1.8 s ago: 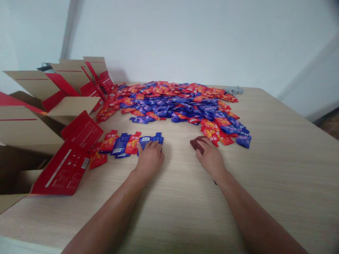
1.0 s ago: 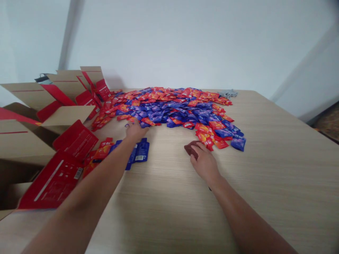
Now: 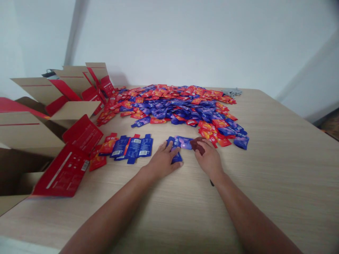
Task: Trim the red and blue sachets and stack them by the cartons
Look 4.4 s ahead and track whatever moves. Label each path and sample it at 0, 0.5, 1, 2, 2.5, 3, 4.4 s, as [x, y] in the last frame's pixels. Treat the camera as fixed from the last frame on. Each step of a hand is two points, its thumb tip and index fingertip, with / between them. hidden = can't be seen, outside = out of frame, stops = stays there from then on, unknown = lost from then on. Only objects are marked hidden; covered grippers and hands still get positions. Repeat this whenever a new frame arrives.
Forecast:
brown cloth: [197, 145] [203, 142] [182, 158] [180, 155] [179, 151] [179, 157] [186, 155]
blue sachet: [174, 150] [174, 158] [178, 162] stops
left hand: [183, 165]/[180, 148] [174, 172]/[179, 164] [177, 173]/[182, 174] [177, 178]/[180, 174] [177, 175]/[178, 177] [177, 173]/[178, 175] [185, 175]/[179, 165]
right hand: [198, 150]/[196, 142] [202, 145]/[203, 137] [185, 164]/[178, 156] [185, 162]/[178, 155] [182, 157]/[177, 151] [184, 165]/[176, 157] [187, 161]/[186, 155]

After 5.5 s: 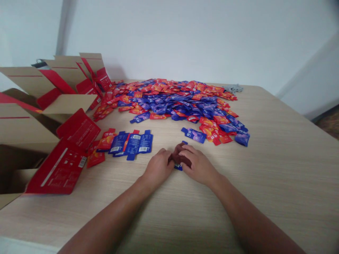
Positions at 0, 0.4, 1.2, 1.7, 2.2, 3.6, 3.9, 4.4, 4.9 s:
brown cloth: [180, 156] [184, 149] [183, 154] [191, 146] [181, 154] [183, 151] [186, 147] stops
blue sachet: [180, 159] [179, 159] [180, 166] [182, 160] [181, 164] [180, 163] [181, 161] [178, 165] [136, 146]
left hand: [171, 161]/[173, 162] [177, 164]/[174, 163] [177, 167]/[177, 169] [178, 168]/[177, 169] [177, 166]/[177, 168] [176, 166]/[174, 161] [177, 166]/[173, 161] [173, 165]/[173, 158] [131, 141]/[127, 137]
right hand: [184, 164]/[178, 156] [185, 156]/[182, 149] [185, 162]/[181, 156] [193, 152]/[191, 145] [184, 162]/[178, 152] [186, 156]/[179, 148] [190, 151]/[184, 145] [189, 151]/[184, 144] [190, 151]/[186, 143]

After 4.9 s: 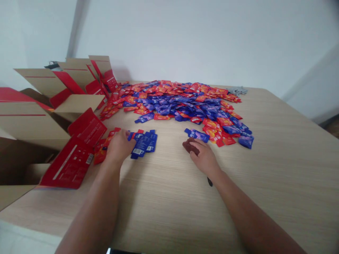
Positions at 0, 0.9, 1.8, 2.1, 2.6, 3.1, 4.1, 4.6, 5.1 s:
brown cloth: [190, 147] [205, 144] [190, 152] [193, 150] [185, 156] [181, 153] [186, 145] [180, 157] [184, 146]
blue sachet: [198, 135] hidden [179, 163] [178, 161] [178, 164] [179, 164] [179, 161] stops
right hand: [193, 151]/[189, 143] [209, 141]/[208, 136] [191, 162]/[188, 151] [191, 158]/[189, 151] [184, 163]/[185, 150] [185, 161]/[182, 148] [188, 151]/[186, 142] [183, 164]/[176, 155] [188, 153]/[184, 143]

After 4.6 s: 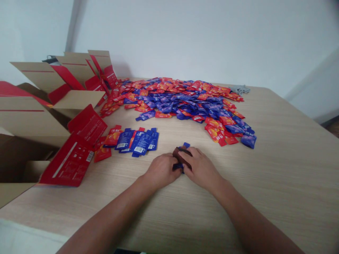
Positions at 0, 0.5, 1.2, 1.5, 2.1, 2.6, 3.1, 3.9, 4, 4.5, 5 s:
brown cloth: [182, 156] [186, 145] [186, 157] [189, 152] [193, 149] [188, 149] [188, 153] [196, 146] [192, 149] [177, 156] [188, 144]
left hand: [180, 169]/[179, 169] [177, 171]/[180, 168] [181, 169]/[181, 165] [177, 172]/[184, 166] [178, 166]/[186, 161] [182, 167]/[182, 164] [182, 164]/[180, 159] [174, 156]/[173, 155] [174, 159]/[173, 157] [171, 163]/[172, 159] [175, 163]/[173, 158]
right hand: [185, 163]/[178, 154] [190, 151]/[186, 142] [190, 163]/[182, 155] [193, 158]/[187, 147] [194, 155]/[189, 144] [193, 156]/[186, 147] [193, 159]/[185, 150] [197, 151]/[194, 140] [194, 156]/[189, 144] [182, 165]/[174, 156] [193, 150]/[188, 141]

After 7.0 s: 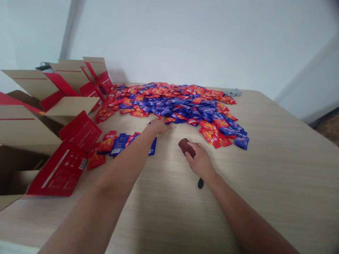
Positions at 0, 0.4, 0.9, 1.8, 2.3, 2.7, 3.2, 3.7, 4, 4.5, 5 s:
brown cloth: [187, 147] [188, 148] [194, 147] [191, 148] [193, 149] [182, 157] [190, 145] [180, 156] [186, 147] [192, 146] [194, 147]
blue sachet: [162, 123] [166, 129] [180, 147] [179, 157] [183, 158] [179, 165] [181, 159] [178, 164] [180, 161] [180, 154] [180, 168]
red sachet: [167, 121] [162, 127] [180, 142] [173, 141] stops
left hand: [175, 127]/[165, 117] [169, 134]/[164, 125] [177, 155]/[178, 145] [172, 153]/[172, 151] [182, 168]/[181, 161] [181, 167]/[173, 159] [182, 169]/[173, 158] [179, 167]/[174, 159] [181, 169]/[174, 161] [175, 156]/[175, 150] [180, 157]/[178, 145]
right hand: [188, 153]/[187, 143] [188, 153]/[187, 143] [193, 149]/[194, 140] [191, 151]/[190, 142] [192, 153]/[190, 143] [185, 163]/[178, 154] [192, 151]/[189, 140] [184, 161]/[177, 151] [188, 152]/[185, 143] [193, 149]/[191, 140] [194, 149]/[193, 140]

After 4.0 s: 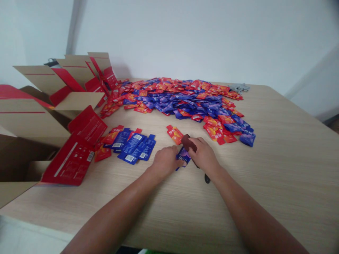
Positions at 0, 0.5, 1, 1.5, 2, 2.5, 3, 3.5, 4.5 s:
brown cloth: [189, 143] [195, 142] [198, 143] [200, 143] [187, 153] [187, 154] [189, 150] [198, 143] [190, 151]
blue sachet: [183, 156] [183, 149] [182, 163] [186, 163] [186, 169] [185, 168] [185, 165] [186, 159] [187, 160]
left hand: [184, 164]/[177, 156] [178, 152]/[178, 146] [182, 153]/[181, 140] [186, 163]/[184, 163] [185, 165]/[181, 159] [185, 163]/[180, 162] [187, 164]/[179, 164] [185, 160]/[178, 161] [184, 163]/[186, 168]
right hand: [191, 148]/[188, 139] [196, 145]/[194, 136] [197, 144]/[197, 136] [199, 144]/[199, 135] [189, 157]/[184, 146] [189, 158]/[184, 147] [190, 153]/[187, 143] [198, 145]/[198, 136] [191, 154]/[187, 144]

